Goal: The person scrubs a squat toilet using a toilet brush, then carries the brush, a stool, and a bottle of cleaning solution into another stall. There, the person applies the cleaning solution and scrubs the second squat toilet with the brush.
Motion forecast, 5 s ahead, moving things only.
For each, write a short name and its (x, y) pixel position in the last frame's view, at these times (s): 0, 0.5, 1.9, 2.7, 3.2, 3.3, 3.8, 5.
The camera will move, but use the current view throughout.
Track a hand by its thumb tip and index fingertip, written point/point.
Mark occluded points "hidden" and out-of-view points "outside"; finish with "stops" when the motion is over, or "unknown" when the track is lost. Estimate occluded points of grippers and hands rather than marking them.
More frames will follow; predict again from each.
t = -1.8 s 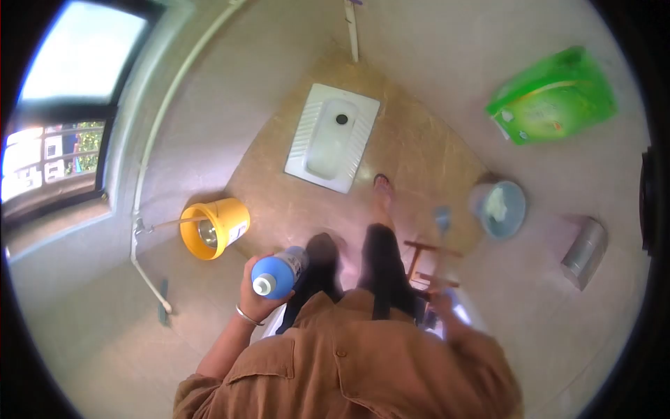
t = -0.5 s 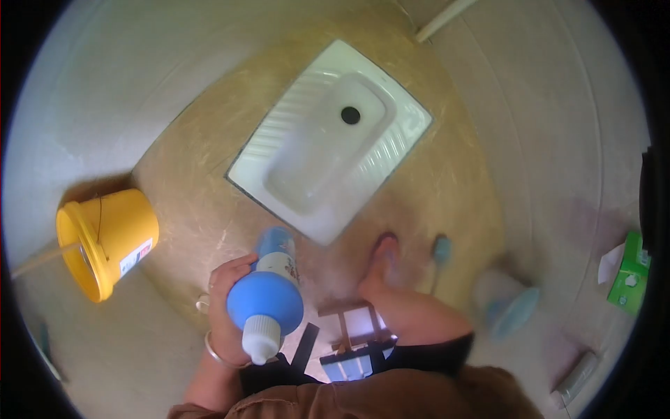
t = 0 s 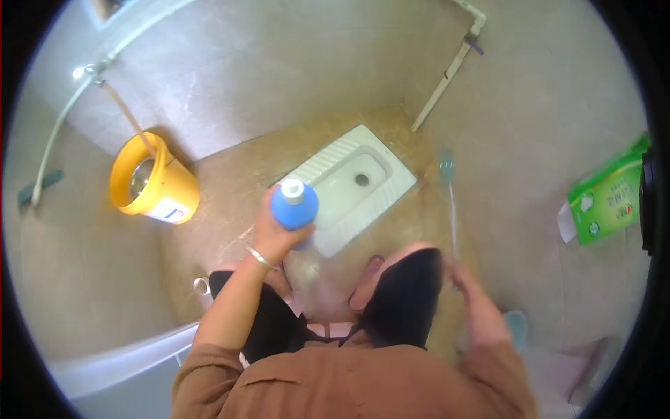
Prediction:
blue cleaning solution bottle: (294, 211) (338, 290) (342, 279) (353, 273) (367, 277) (360, 278) (356, 308) (313, 258)
white bottle cap: (292, 190) (351, 276) (364, 267) (377, 254) (412, 236) (415, 233) (448, 212) (450, 198)
long-handled teal toilet brush: (451, 209) (370, 192) (262, 218) (317, 205) (393, 146) (404, 140) (473, 155) (471, 147)
left hand: (309, 227)/(283, 191) (350, 305)/(333, 272) (352, 293)/(345, 254) (363, 282)/(355, 250) (373, 267)/(380, 252) (364, 251)/(377, 257) (360, 265)/(386, 292) (327, 244)/(315, 231)
right hand: (447, 262)/(447, 264) (378, 291)/(376, 275) (372, 275)/(361, 263) (380, 256)/(377, 246) (420, 246)/(410, 232) (423, 243)/(413, 229) (452, 224)/(448, 207) (452, 205)/(449, 193)

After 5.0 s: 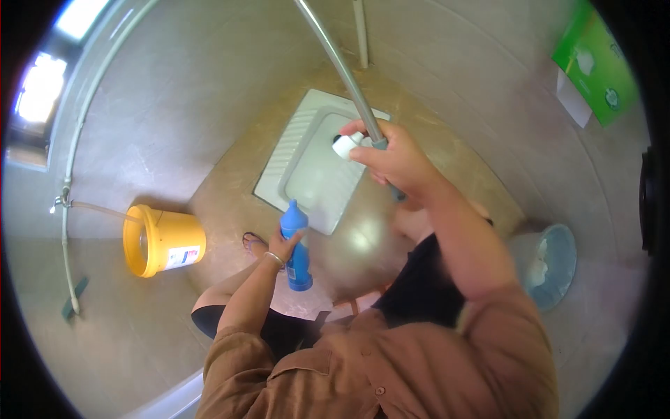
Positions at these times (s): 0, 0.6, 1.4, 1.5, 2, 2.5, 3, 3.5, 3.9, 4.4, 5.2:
blue cleaning solution bottle: (296, 249) (256, 199) (285, 230) (296, 232) (302, 238) (300, 247) (302, 253) (300, 247) (311, 247) (306, 246) (140, 297)
white bottle cap: (348, 146) (323, 133) (292, 194) (290, 200) (306, 210) (307, 223) (306, 228) (300, 219) (313, 229) (299, 225) (106, 299)
long-handled teal toilet brush: (341, 66) (321, 51) (242, 116) (226, 127) (239, 147) (249, 161) (246, 145) (257, 136) (262, 142) (252, 140) (314, 134)
left hand: (301, 231)/(290, 222) (262, 175)/(252, 175) (297, 228)/(278, 202) (308, 232)/(288, 202) (320, 243)/(300, 208) (321, 251)/(302, 217) (323, 256)/(303, 221) (319, 248)/(298, 216) (328, 252)/(306, 220) (324, 248)/(300, 218) (148, 290)/(124, 287)
right hand: (352, 153)/(347, 138) (339, 145)/(336, 133) (305, 193)/(300, 176) (307, 199)/(299, 181) (322, 208)/(313, 192) (321, 225)/(315, 201) (311, 227)/(318, 199) (318, 216)/(327, 193) (315, 217)/(327, 192) (313, 223)/(317, 193) (332, 178)/(332, 167)

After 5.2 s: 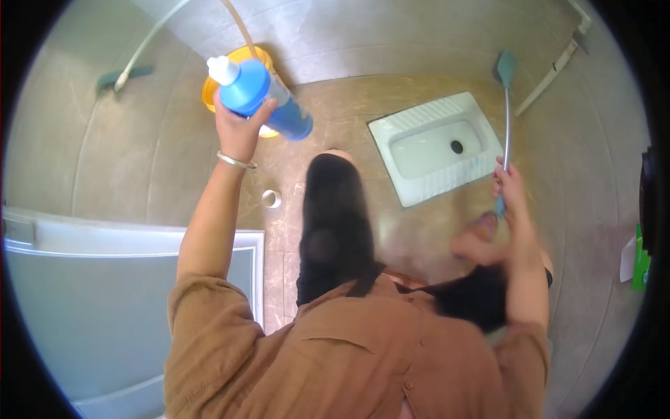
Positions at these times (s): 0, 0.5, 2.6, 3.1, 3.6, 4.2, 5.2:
blue cleaning solution bottle: (268, 102) (276, 189) hidden hidden (273, 165) stops
white bottle cap: (221, 69) (255, 168) hidden hidden (255, 169) stops
long-handled teal toilet brush: (508, 131) (477, 173) hidden hidden hidden (443, 196) (440, 194)
tan rubber hose: (241, 26) (241, 26) (241, 26) (241, 26) (241, 26) (241, 26) (225, 34)
left hand: (277, 105)/(240, 83) (279, 182)/(256, 177) unknown
right hand: (497, 169)/(496, 161) (481, 214)/(483, 202) unknown

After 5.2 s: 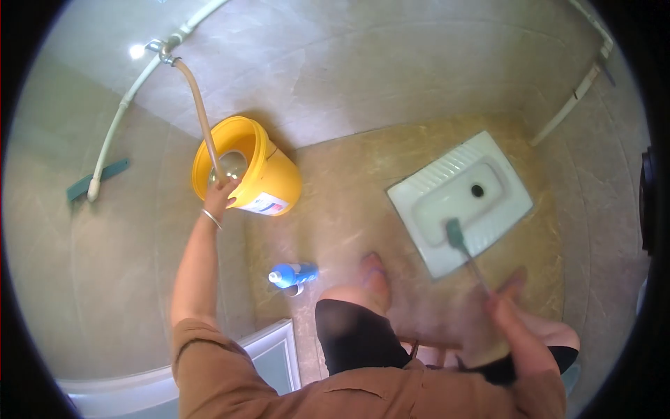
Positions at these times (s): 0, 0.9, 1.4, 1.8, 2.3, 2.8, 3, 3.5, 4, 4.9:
long-handled teal toilet brush: (473, 265) (473, 266) (469, 263) (469, 267) (467, 265) (469, 272) (472, 278) (462, 275) (478, 194) (464, 197)
tan rubber hose: (203, 120) (257, 123) (253, 129) (247, 121) stops
chrome tap handle: (142, 49) (142, 49) (142, 49) (152, 48) stops
left hand: (235, 176)/(235, 177) (315, 154)/(316, 171) (270, 150)/(246, 140) (140, 45)/(142, 45) (152, 24)/(147, 28) (225, 56)/(216, 54) (371, 244)/(382, 213) (440, 386)/(455, 378) (455, 360)/(475, 346) (443, 351)/(465, 337)
right hand: (492, 301)/(491, 290) (492, 303)/(489, 288) (490, 302)/(490, 286) (490, 304)/(491, 286) (487, 306)/(486, 289) (486, 311)/(487, 291) (491, 318)/(490, 297) (472, 317)/(474, 300) (493, 227)/(489, 216) (495, 224)/(489, 213)

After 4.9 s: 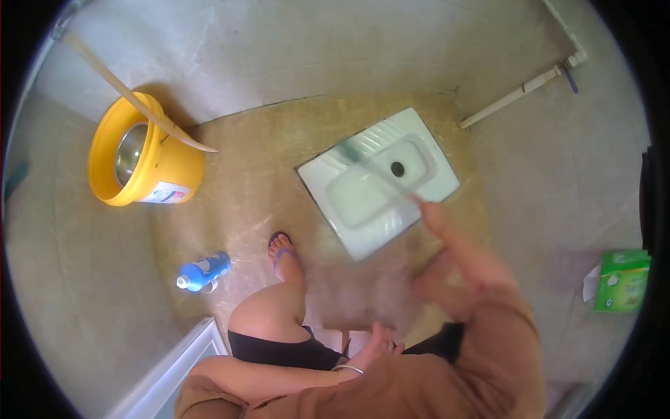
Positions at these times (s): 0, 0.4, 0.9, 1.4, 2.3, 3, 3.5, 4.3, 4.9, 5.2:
long-handled teal toilet brush: (387, 179) (325, 211) (307, 197) (423, 174) (421, 157) (421, 159) (353, 249) (358, 242) (415, 277) (390, 300)
right hand: (423, 209)/(415, 197) (379, 229)/(365, 215) (338, 227)/(329, 207) (427, 209)/(425, 195) (427, 190)/(425, 178) (422, 194)/(420, 180) (395, 273)/(385, 258) (401, 278)/(392, 261) (438, 317)/(434, 304) (422, 329)/(414, 315)

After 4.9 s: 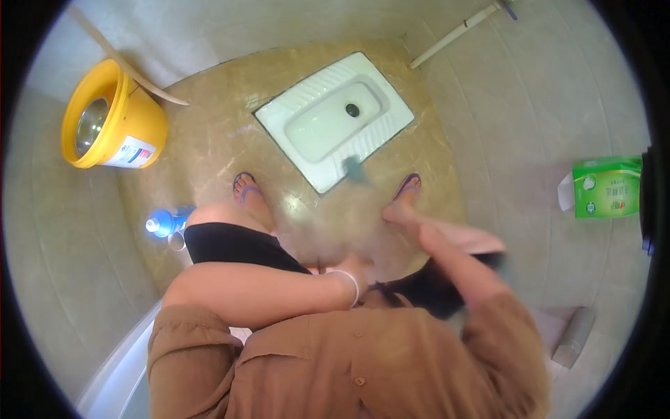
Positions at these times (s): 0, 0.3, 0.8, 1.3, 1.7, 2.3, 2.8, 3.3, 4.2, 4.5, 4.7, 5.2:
long-handled teal toilet brush: (381, 197) (357, 215) (340, 199) (366, 209) (359, 172) (415, 167) (404, 165) (431, 153) (397, 79) (420, 114) (427, 126) (360, 85)
left hand: (350, 293)/(354, 282) (347, 295)/(352, 283) (349, 287)/(350, 277) (347, 293)/(352, 281) (343, 294)/(348, 282) (354, 290)/(356, 276) (370, 264)/(379, 248) (397, 206)/(408, 186) (401, 214)/(407, 191) (392, 207)/(395, 188) (383, 213)/(390, 191) (385, 201)/(388, 181)
right hand: (412, 236)/(405, 222) (397, 242)/(386, 229) (383, 231)/(375, 219) (398, 226)/(395, 216) (394, 194)/(396, 187) (399, 204)/(399, 199) (431, 190)/(429, 186) (445, 163)/(443, 161) (417, 103)/(413, 95) (439, 138)/(437, 133) (449, 153)/(445, 146) (394, 107)/(388, 95)

